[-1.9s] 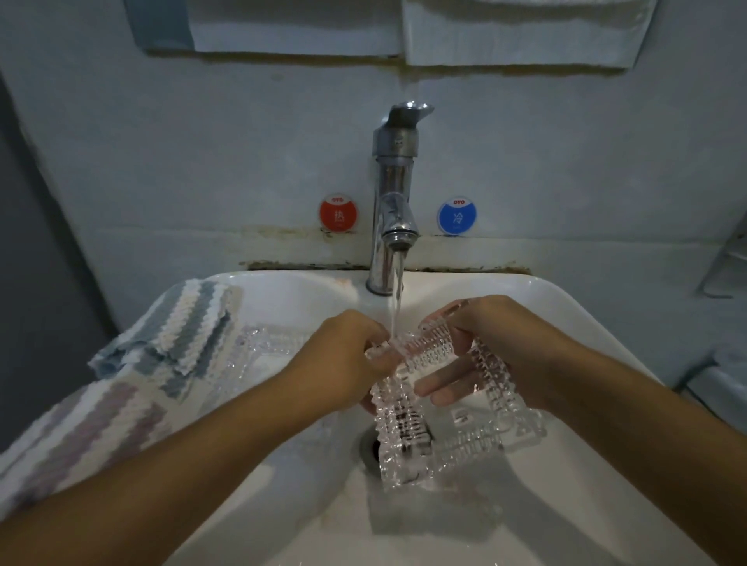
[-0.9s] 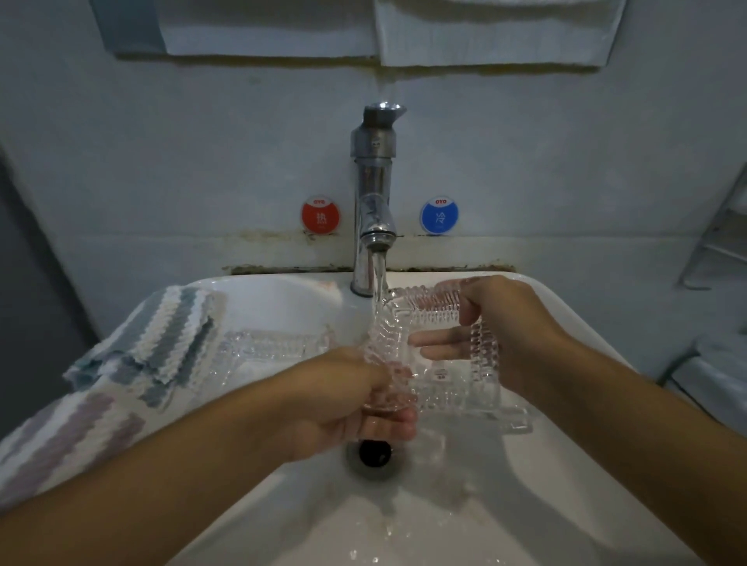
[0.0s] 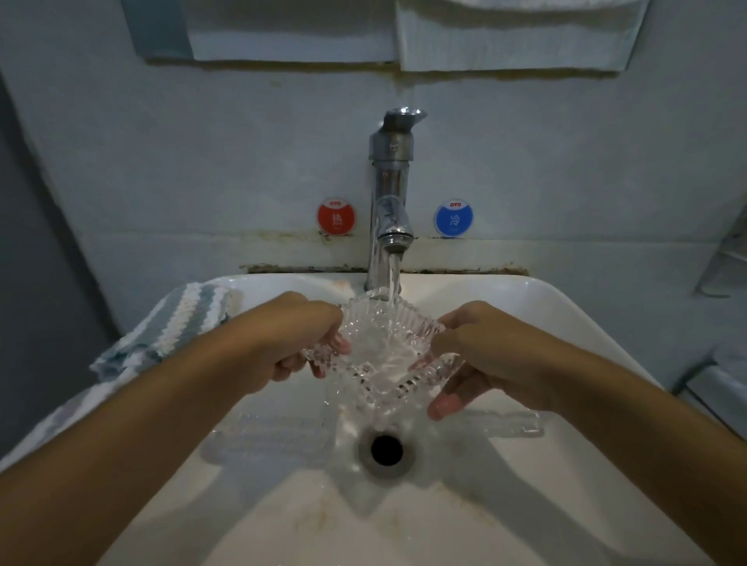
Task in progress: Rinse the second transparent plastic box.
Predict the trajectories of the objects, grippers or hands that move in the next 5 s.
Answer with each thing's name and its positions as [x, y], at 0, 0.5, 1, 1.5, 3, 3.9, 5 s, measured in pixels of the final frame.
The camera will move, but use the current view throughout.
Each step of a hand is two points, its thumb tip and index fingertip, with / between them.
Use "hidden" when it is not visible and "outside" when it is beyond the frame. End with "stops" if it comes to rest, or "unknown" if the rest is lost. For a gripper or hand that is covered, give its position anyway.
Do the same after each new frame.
clear ribbed square plastic box: [383, 352] [380, 350] [399, 337] [402, 325] [401, 319] [403, 325] [420, 376]
left hand: [332, 332]/[351, 353] [359, 302]/[341, 338] [363, 293]/[346, 334] [361, 289]/[345, 331] [357, 279]/[348, 328] [357, 291]/[356, 340] [369, 360]/[385, 378]
right hand: [427, 356]/[415, 362] [413, 366]/[406, 350] [432, 353]/[434, 338] [388, 409]/[383, 390] [408, 383]/[386, 363] [421, 375]/[401, 356] [419, 312]/[441, 361]

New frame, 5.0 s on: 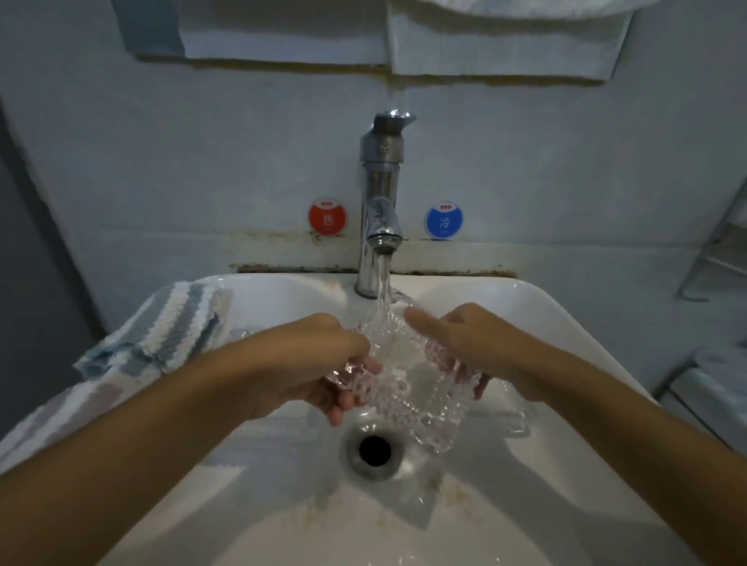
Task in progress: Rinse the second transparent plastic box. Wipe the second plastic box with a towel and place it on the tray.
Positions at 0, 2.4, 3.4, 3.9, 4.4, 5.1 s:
clear ribbed square plastic box: [409, 376] hidden [480, 336] [476, 382] [452, 393] [508, 413]
purple and white striped towel: [64, 414] [64, 414] [131, 386] [405, 432] [339, 338] [371, 393]

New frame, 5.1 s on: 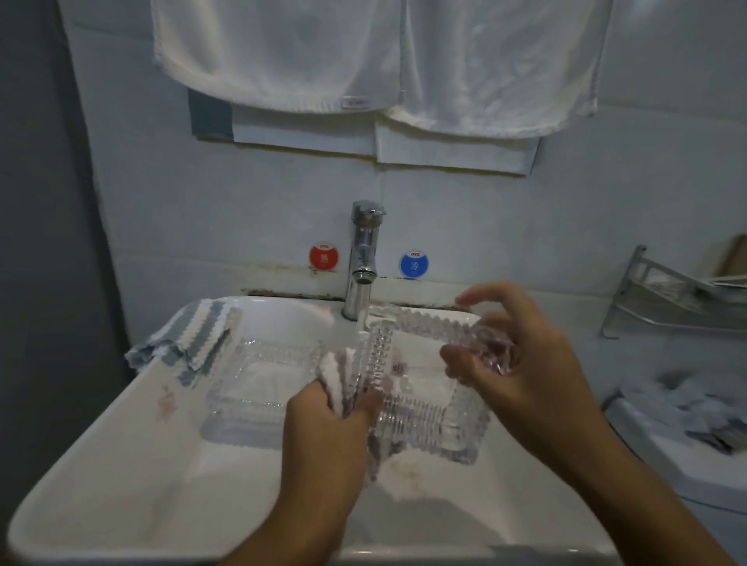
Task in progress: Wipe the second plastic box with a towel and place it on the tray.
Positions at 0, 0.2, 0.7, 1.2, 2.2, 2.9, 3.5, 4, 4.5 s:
clear ribbed square plastic box: [430, 383] [427, 406] [420, 391] [415, 366] [396, 353] [420, 387] [418, 368] [389, 381] [396, 381]
purple and white striped towel: [348, 385] [343, 366] [344, 350] [380, 442] [394, 434] [347, 366] [386, 423] [387, 393] [394, 396]
left hand: [386, 385]/[382, 376] [381, 367]/[364, 353] [361, 360]/[373, 351] [368, 384]/[366, 420] [383, 378]/[390, 385] [372, 365]/[371, 349] [375, 348]/[381, 361] [326, 318]/[434, 338] [341, 335]/[421, 353]
right hand: [440, 353]/[449, 314] [439, 371]/[442, 383] [449, 366]/[449, 381] [439, 356]/[441, 343] [438, 346]/[428, 353] [437, 343]/[446, 356] [460, 347]/[455, 366] [432, 356]/[421, 397] [441, 362]/[428, 402]

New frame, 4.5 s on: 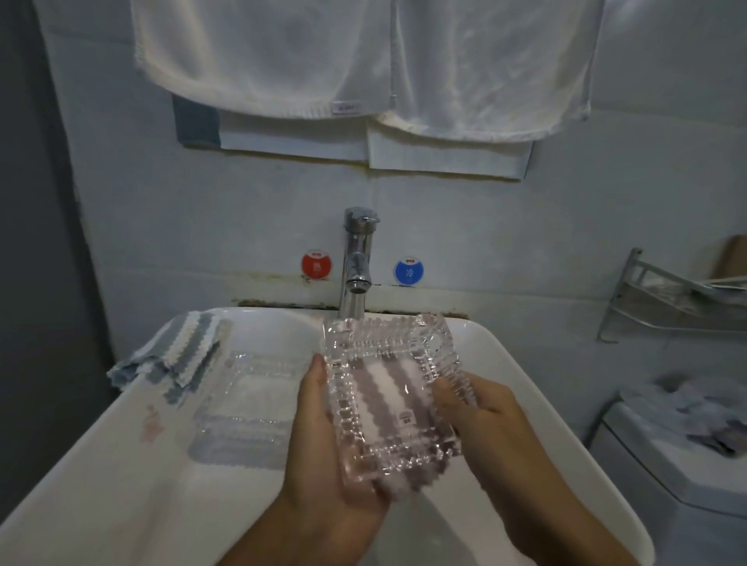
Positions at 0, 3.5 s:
purple and white striped towel: [391, 408] [407, 405]
left hand: [334, 349]/[419, 366] [504, 469]/[478, 354]

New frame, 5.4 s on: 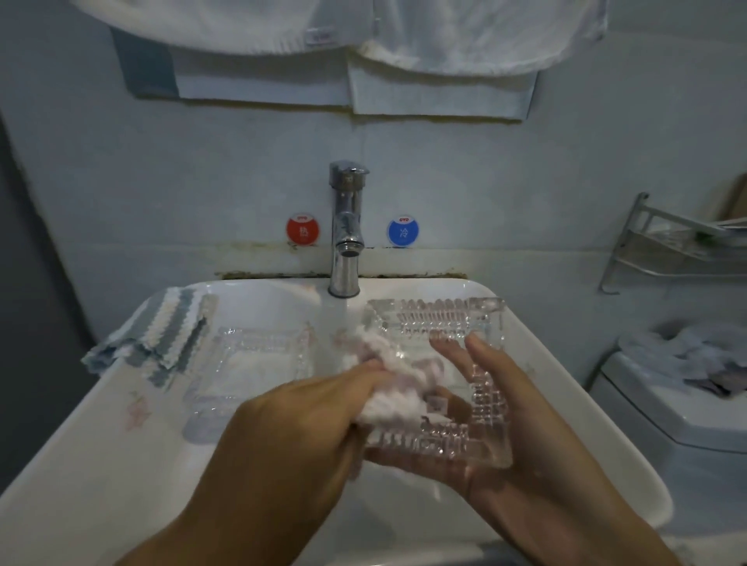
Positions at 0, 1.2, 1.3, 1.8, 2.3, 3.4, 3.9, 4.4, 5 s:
clear ribbed square plastic box: [438, 379] [397, 374] [399, 374] [414, 384] hidden hidden [565, 372] outside outside
purple and white striped towel: [391, 379] [434, 326] [439, 333] [418, 338] hidden [87, 428] [87, 428] hidden hidden
left hand: [368, 417]/[395, 385] [435, 316]/[456, 312] [453, 329]/[476, 332] [415, 340]/[446, 347] unknown
right hand: [469, 338]/[418, 337] [447, 338]/[397, 331] [464, 332]/[397, 339] [472, 329]/[405, 330] unknown

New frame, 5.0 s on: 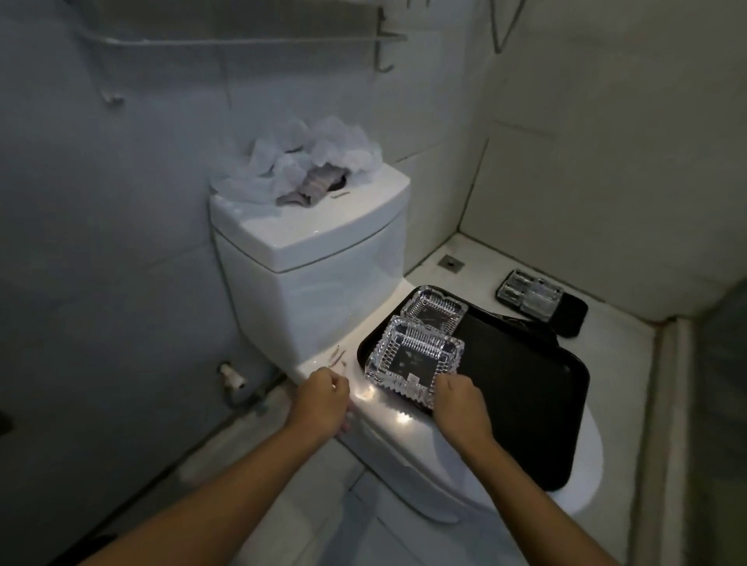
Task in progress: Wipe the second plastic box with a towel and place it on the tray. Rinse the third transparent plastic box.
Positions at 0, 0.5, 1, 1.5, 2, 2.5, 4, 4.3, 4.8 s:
clear ribbed square plastic box: [414, 362] [400, 351] [397, 348] [383, 359] [383, 359] hidden hidden hidden hidden
left hand: [340, 379]/[343, 392] [359, 357]/[364, 372] [358, 359]/[360, 376] [334, 363]/[337, 380] [277, 312]/[292, 327] unknown
right hand: [444, 382]/[437, 400] [439, 376]/[433, 394] [434, 367]/[434, 378] [440, 357]/[452, 384] [363, 334]/[368, 354] unknown

